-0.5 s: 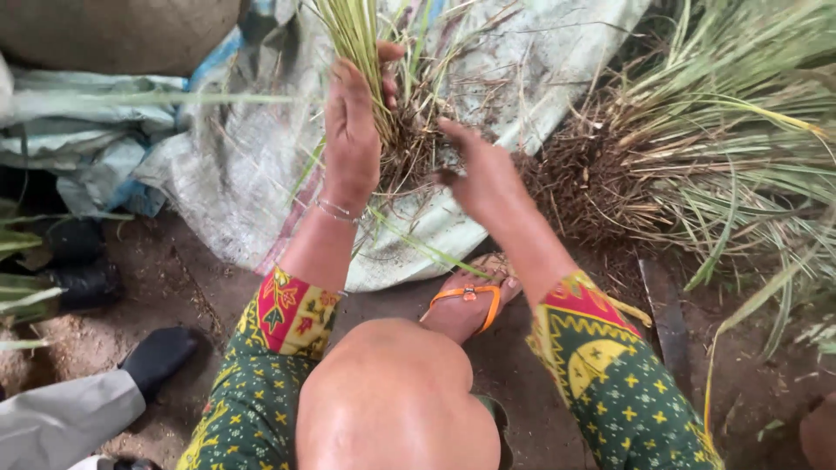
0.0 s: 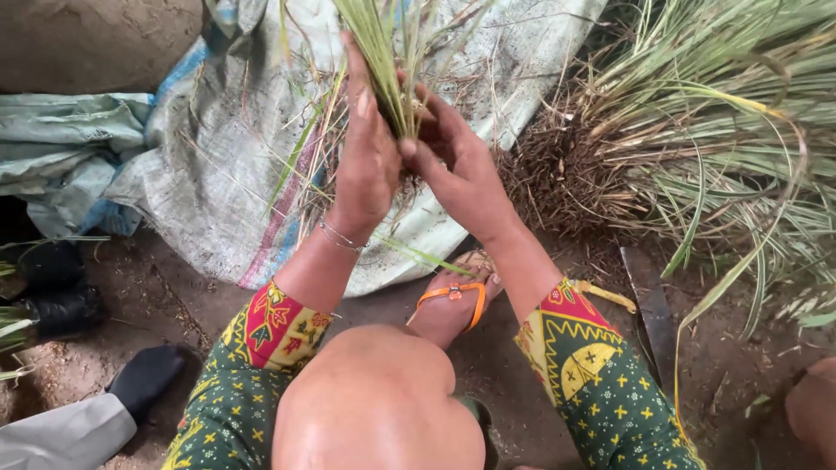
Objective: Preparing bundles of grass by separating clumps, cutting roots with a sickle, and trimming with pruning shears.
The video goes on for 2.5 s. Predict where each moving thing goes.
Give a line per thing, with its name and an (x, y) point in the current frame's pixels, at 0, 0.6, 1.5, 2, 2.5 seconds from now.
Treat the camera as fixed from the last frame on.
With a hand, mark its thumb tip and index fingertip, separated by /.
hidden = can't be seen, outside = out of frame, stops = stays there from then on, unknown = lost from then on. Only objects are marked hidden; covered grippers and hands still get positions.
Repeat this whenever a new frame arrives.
small grass clump with roots: (396, 91) (445, 98) (438, 105) (419, 117) (422, 125)
left hand: (367, 99)/(349, 45) (435, 118)/(410, 76) (448, 134)/(430, 103) (415, 119)/(381, 110) (398, 105)/(372, 80)
right hand: (403, 150)/(410, 92) (448, 138)/(447, 120) (471, 138)/(479, 125) (497, 102)/(499, 110) (411, 178)/(436, 118)

